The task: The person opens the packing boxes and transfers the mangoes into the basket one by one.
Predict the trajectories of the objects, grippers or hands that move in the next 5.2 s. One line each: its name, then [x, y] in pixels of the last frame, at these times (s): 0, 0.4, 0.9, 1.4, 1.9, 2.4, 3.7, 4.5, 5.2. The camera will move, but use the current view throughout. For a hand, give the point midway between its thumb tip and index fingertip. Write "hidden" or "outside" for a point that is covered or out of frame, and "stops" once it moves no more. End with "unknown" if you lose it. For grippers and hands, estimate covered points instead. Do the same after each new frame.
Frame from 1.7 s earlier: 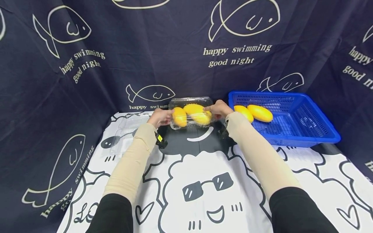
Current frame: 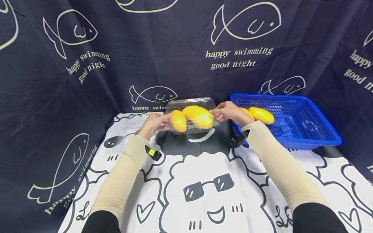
clear plastic clamshell box: [191, 115] [193, 120] [194, 128] [196, 136] [197, 144] stops
large yellow mango: [199, 116] [200, 121] [202, 129] [203, 138] [204, 145] stops
small yellow mango: [178, 121] [179, 126] [179, 133] [181, 142] [182, 149] stops
left hand: [173, 117] [173, 122] [173, 130] [174, 141] [175, 148] [176, 149] [176, 149] [175, 157] [189, 166]
right hand: [216, 111] [218, 115] [222, 125] [224, 137] [224, 143] [223, 146] [223, 146] [225, 152] [227, 158]

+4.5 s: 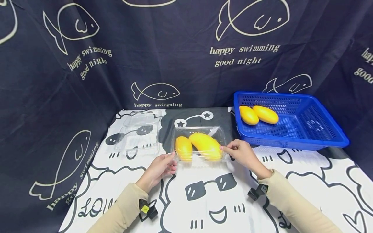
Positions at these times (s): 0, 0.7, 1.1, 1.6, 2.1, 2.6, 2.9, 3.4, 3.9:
left hand: [177, 156] [191, 164] [198, 164] [206, 164] [215, 164] [223, 163] [226, 163] [227, 162] [228, 161]
right hand: [228, 151] [229, 158] [229, 159] [227, 162] [228, 162] stops

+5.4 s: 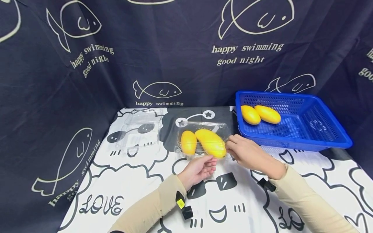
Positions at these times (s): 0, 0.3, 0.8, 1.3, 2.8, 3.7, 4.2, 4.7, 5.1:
left hand: [219, 158] [215, 158] [208, 157] [198, 155] [193, 156] [194, 156] [193, 157] [193, 159] [193, 161]
right hand: [232, 151] [232, 150] [233, 149] [233, 148] [225, 154] [203, 154] [195, 153] [192, 153] [194, 148]

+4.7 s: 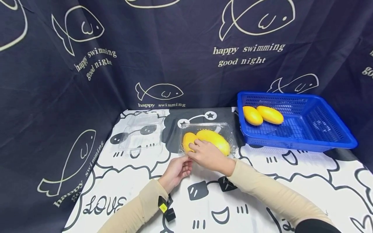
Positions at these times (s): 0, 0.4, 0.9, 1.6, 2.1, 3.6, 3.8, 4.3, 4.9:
left hand: [195, 160] [195, 162] [197, 162] [196, 163] [194, 162] [183, 143] stops
right hand: [194, 154] [196, 149] [198, 142] [207, 144] [211, 144] [228, 138] [229, 137] [230, 137] [231, 131]

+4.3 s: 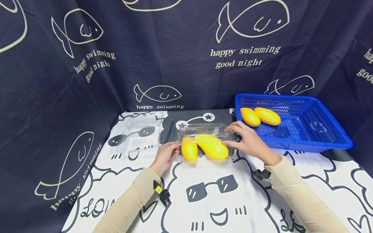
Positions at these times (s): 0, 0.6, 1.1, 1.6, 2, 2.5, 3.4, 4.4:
clear plastic clamshell box: [205, 142] [204, 142] [204, 138] [204, 134] [204, 133] [204, 131] [202, 135] [202, 137]
right hand: [228, 138] [229, 132] [229, 117] [228, 106] [228, 106] [227, 109] [221, 118] [219, 122]

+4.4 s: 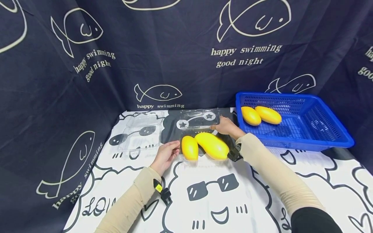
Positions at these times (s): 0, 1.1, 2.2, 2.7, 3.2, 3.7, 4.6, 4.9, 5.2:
right hand: [220, 121] [218, 127] [216, 132] [212, 136] [211, 139] [210, 142] [209, 145] stops

